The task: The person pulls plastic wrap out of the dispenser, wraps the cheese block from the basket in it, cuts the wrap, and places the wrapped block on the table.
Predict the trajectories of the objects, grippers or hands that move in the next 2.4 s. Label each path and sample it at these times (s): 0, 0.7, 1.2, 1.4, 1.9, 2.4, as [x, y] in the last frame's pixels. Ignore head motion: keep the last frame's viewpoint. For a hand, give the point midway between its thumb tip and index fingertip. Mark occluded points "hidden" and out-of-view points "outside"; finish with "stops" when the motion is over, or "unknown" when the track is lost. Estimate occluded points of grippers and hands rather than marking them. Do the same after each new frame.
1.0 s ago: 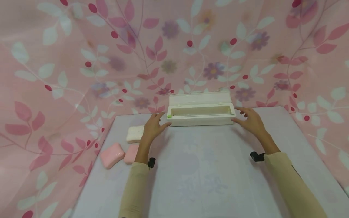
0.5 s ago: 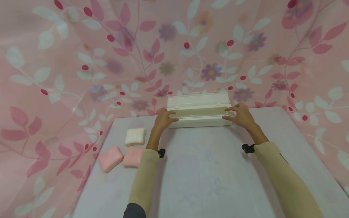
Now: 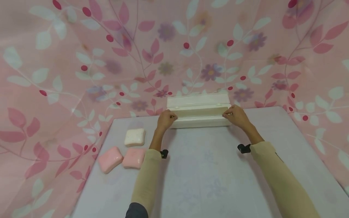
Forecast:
clear plastic wrap sheet: [200, 117] [200, 113] [200, 112] [200, 111] [200, 105] [200, 97]
left hand: [176, 118] [175, 114] [174, 108] [173, 105] [170, 96] [164, 82]
right hand: [223, 115] [224, 109] [224, 102] [225, 99] [229, 88] [235, 72]

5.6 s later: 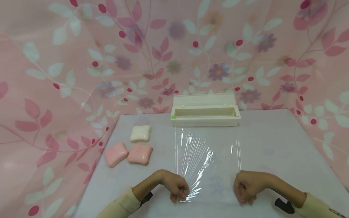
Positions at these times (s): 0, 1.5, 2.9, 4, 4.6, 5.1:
pink block: [140, 154] [141, 154] [185, 155] [209, 168] stops
left hand: [181, 201] [144, 152] [181, 156] [206, 171] [189, 186] [185, 202]

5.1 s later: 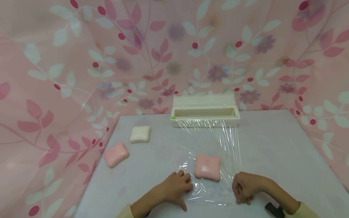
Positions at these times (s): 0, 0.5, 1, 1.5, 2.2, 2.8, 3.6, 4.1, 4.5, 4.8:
pink block: [208, 168] [208, 168] [208, 168] [208, 168] [208, 168] [205, 161] [205, 139] [205, 133] stops
clear plastic wrap sheet: [209, 160] [209, 158] [209, 152] [208, 151] [207, 150] [205, 147] [205, 136] [205, 131] stops
left hand: [185, 203] [184, 193] [183, 168] [182, 156] [181, 155] [196, 168] [194, 136] [195, 128] [194, 127] [179, 122]
right hand: [238, 203] [239, 201] [237, 170] [235, 157] [234, 151] [212, 165] [212, 135] [212, 129] [212, 128] [214, 127]

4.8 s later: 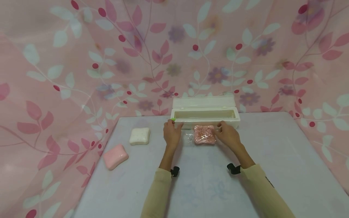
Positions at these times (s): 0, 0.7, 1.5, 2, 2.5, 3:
right hand: [214, 129] [215, 129] [178, 118] [171, 119] [180, 119] unknown

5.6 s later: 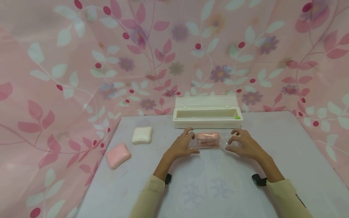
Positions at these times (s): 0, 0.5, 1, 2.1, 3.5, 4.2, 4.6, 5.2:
pink block: [208, 140] [208, 140] [208, 143] [207, 168] [207, 166] stops
clear plastic wrap sheet: [209, 140] [209, 140] [209, 144] [207, 170] [207, 167] stops
left hand: [195, 146] [194, 143] [195, 140] [209, 150] [202, 192] [202, 183] [202, 175] [202, 172]
right hand: [228, 149] [223, 146] [220, 149] [204, 188] [206, 192] [207, 184] [209, 174] [206, 176]

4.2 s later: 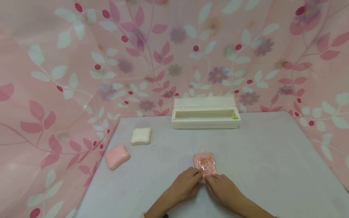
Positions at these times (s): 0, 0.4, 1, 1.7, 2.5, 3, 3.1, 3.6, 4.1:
left hand: [201, 182] [200, 175] [201, 171] [201, 174] [215, 172] [213, 175] [211, 174] [199, 168] [208, 171]
right hand: [205, 183] [207, 173] [205, 175] [205, 176] [220, 161] stops

